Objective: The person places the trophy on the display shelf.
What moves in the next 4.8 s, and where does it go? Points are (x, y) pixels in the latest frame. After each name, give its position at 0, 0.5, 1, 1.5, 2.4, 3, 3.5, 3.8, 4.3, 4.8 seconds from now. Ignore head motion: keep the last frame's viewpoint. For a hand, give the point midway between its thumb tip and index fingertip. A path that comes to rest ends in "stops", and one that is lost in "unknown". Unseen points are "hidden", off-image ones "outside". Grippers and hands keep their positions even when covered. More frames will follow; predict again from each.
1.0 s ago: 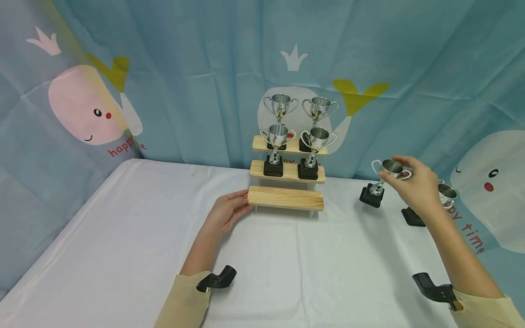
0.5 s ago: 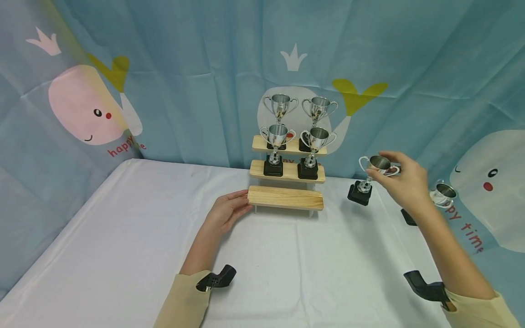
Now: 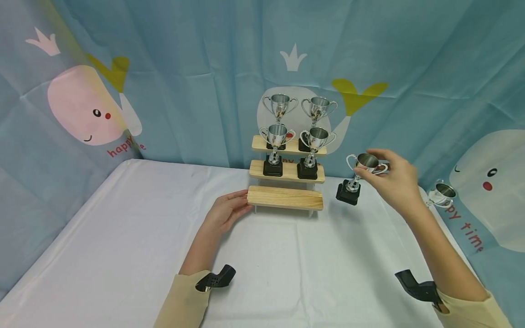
small silver trophy with black base: (357, 178) (343, 177) (326, 177) (312, 177) (290, 177) (279, 179) (275, 179) stops
right hand: (359, 160) (344, 159) (324, 159) (309, 158) (284, 159) (272, 162) (268, 163) stops

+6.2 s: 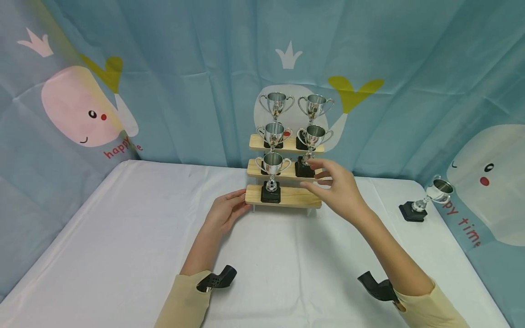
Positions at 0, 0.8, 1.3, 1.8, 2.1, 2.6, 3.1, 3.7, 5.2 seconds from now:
right hand: (301, 173) (337, 180) (362, 183) (385, 185) (398, 185) (418, 186) (436, 184) (452, 183) (441, 186)

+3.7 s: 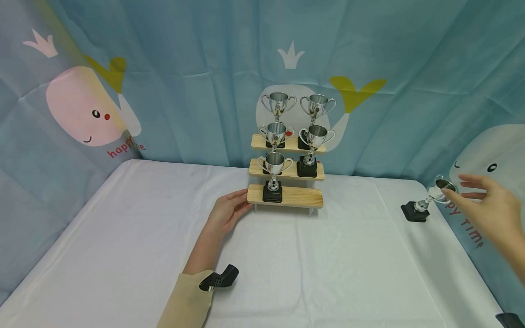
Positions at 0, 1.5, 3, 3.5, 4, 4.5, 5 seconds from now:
small silver trophy with black base: (429, 200) (429, 200) (431, 199) (429, 197) (421, 194) (406, 191) (391, 189)
right hand: (455, 183) (444, 186) (445, 185) (442, 182) (429, 179) (413, 176) (394, 174)

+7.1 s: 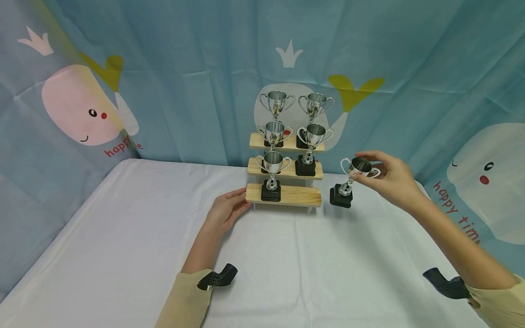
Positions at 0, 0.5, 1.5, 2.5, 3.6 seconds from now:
small silver trophy with black base: (350, 181) (341, 181) (322, 179) (311, 179) (310, 178)
right hand: (350, 166) (340, 165) (321, 162) (308, 163) (306, 162)

